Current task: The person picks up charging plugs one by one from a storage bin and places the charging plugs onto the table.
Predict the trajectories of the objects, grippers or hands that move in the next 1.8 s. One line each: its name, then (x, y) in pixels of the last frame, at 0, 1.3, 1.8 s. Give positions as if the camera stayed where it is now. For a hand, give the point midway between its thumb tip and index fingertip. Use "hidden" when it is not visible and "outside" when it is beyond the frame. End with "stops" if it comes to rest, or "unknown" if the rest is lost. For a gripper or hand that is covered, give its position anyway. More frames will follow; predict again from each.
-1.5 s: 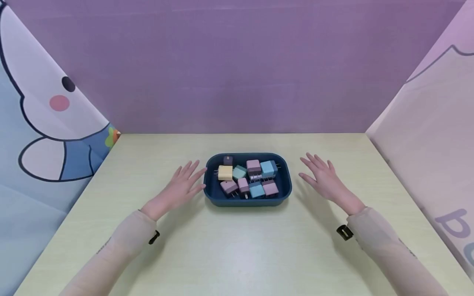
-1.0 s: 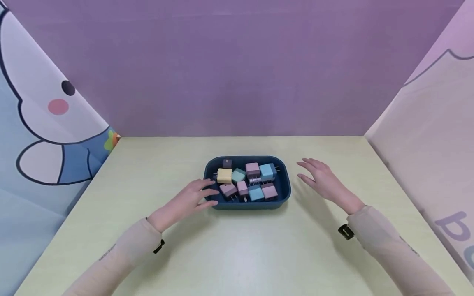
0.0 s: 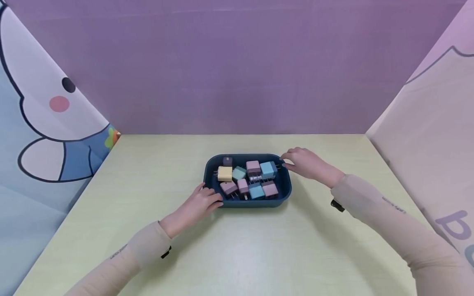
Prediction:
right hand: (281, 163) (265, 170) (264, 170)

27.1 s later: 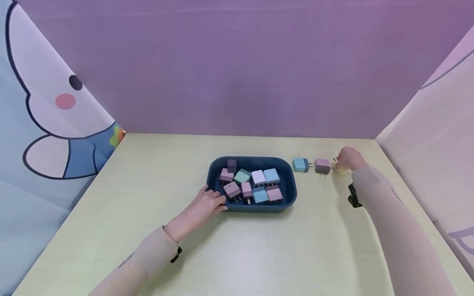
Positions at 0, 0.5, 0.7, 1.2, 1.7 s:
right hand: (341, 166) (336, 166) (336, 165) (334, 162) (325, 154)

